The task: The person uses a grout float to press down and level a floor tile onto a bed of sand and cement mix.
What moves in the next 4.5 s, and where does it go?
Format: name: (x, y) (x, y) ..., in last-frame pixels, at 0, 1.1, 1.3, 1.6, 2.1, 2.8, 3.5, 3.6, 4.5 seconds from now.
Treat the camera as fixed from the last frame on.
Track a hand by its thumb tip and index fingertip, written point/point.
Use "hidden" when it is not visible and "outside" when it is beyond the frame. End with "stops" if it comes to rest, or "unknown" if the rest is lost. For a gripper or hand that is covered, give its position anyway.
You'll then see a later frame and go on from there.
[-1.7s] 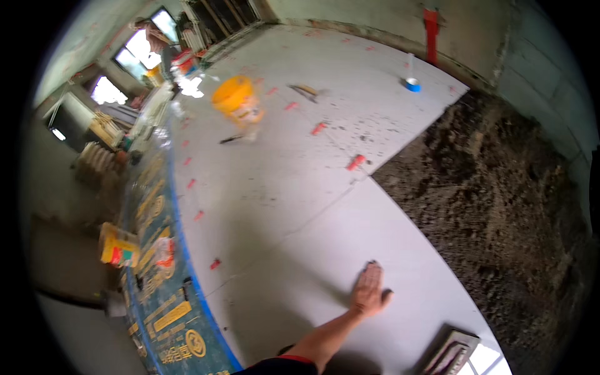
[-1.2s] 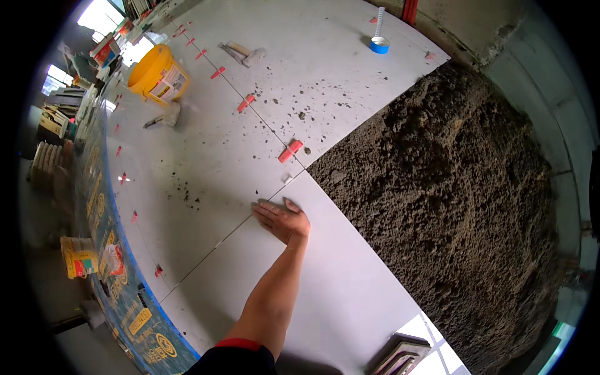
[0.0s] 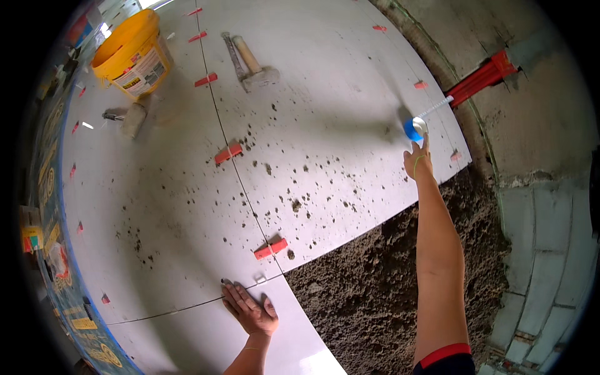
blue tape roll with upright ruler: (414, 129) outside outside outside outside outside stops
left hand: (265, 298)/(237, 287) (264, 283)/(237, 272) (263, 281)/(253, 264) (260, 360)/(253, 352) outside outside outside outside outside
right hand: (407, 152)/(415, 140) outside outside outside outside outside outside outside outside

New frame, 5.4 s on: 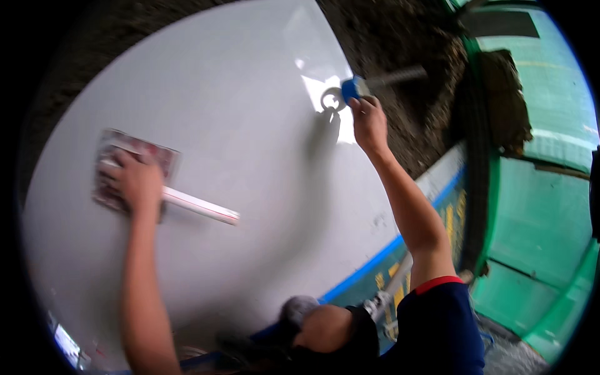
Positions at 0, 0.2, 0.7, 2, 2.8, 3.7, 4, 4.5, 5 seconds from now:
red grout float with white handle: (139, 175) (135, 170) (179, 192) (247, 181) outside (110, 50) (169, 100) (258, 61) (281, 70)
blue tape roll with upright ruler: (354, 91) (410, 210) (380, 270) stops
left hand: (140, 151)/(112, 149) (138, 144)/(111, 140) (204, 192)/(165, 173) (153, 244)/(121, 230) (155, 241)/(125, 230) (124, 195)/(103, 213) (131, 179)/(109, 194) (131, 176)/(108, 189) unknown
right hand: (355, 101)/(356, 107) (406, 217)/(406, 221) (342, 261)/(345, 261) (289, 184)/(304, 212) (437, 158)/(386, 169) (139, 28)/(157, 72) (183, 113)/(205, 123) (272, 79)/(281, 106) (293, 83)/(298, 114)

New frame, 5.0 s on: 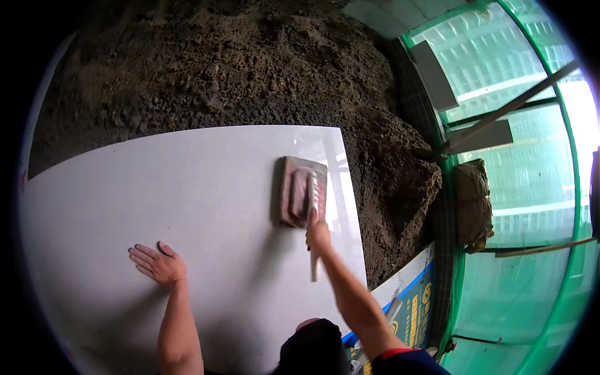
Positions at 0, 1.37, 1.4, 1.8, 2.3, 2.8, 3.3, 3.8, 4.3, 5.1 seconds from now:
red grout float with white handle: (304, 193) (401, 221) (399, 231) (398, 234) (371, 246) (354, 257) (296, 192) (228, 189) (227, 199) (382, 228)
right hand: (312, 208)/(309, 227) (392, 276)/(376, 289) (389, 285)/(372, 296) (410, 273)/(393, 289) (391, 280)/(376, 298) (372, 280)/(364, 298) (322, 200)/(318, 221) (251, 188)/(257, 213) (258, 220)/(263, 236) (378, 259)/(371, 238)

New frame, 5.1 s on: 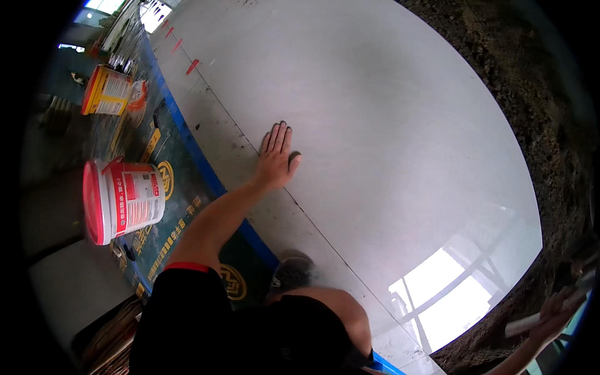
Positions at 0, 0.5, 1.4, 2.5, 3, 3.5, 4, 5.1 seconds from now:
red grout float with white handle: (577, 281) (497, 136) (472, 188) (469, 150) (454, 117) (569, 176) (562, 105) outside
left hand: (299, 156)/(289, 130) (300, 157)/(291, 131) (312, 119)/(286, 106) (300, 105)/(273, 94) (302, 104)/(279, 93) (290, 108)/(266, 107) (275, 114)/(252, 126) (292, 96)/(267, 96)
right hand: (564, 296)/(560, 290) (529, 206)/(501, 221) (483, 242)/(471, 240) (480, 183)/(469, 186) (460, 136)/(445, 160) (535, 206)/(513, 214) (539, 145)/(523, 162) (455, 14)/(450, 37)

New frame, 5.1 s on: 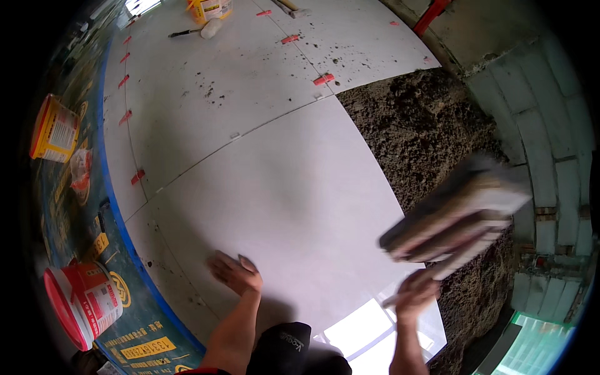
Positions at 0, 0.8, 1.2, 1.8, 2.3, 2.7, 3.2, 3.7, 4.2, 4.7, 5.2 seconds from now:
red grout float with white handle: (457, 214) (303, 176) (331, 245) (297, 228) (246, 212) (229, 177) (198, 190) (270, 225) (486, 326) (361, 251) (484, 357)
left hand: (241, 257)/(218, 253) (243, 257)/(217, 252) (208, 257)/(186, 268) (211, 255)/(188, 265) (212, 258)/(189, 266) (211, 261)/(189, 267) (212, 261)/(190, 268) (208, 261)/(187, 267) (199, 259)/(179, 265) (200, 251)/(183, 255) (195, 249)/(176, 256)
right hand: (419, 268)/(402, 275) (319, 198)/(324, 210) (347, 265)/(347, 284) (321, 259)/(323, 272) (267, 245)/(279, 253) (247, 243)/(252, 245) (224, 235)/(234, 239) (287, 258)/(295, 272) (442, 359)/(424, 358) (359, 279)/(350, 296) outside/(418, 373)

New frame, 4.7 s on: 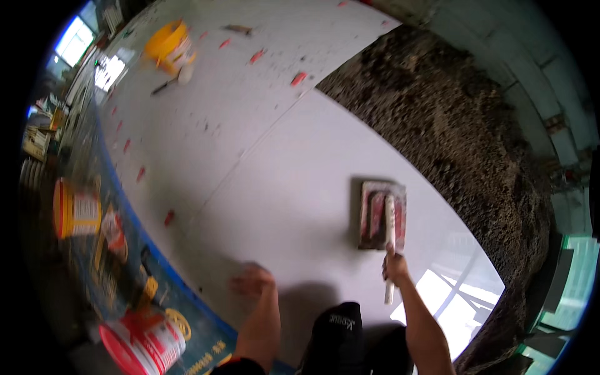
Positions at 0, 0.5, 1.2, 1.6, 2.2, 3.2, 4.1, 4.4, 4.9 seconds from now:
red grout float with white handle: (382, 216) (534, 277) (378, 267) (340, 253) (377, 306) (328, 299) (280, 263) (297, 277) (256, 240)
left hand: (243, 269)/(230, 278) (237, 268)/(223, 280) (243, 260)/(225, 274) (247, 258)/(227, 270) (295, 324)/(274, 308) (298, 324)/(274, 309) (285, 322)/(268, 309) (244, 266)/(221, 261) (245, 265)/(221, 259)
right hand: (390, 242)/(388, 261) (495, 319)/(475, 316) (392, 297)/(389, 308) (358, 272)/(361, 291) (414, 343)/(404, 348) (354, 325)/(359, 331) (306, 282)/(319, 295) (329, 297)/(336, 308) (282, 253)/(296, 265)

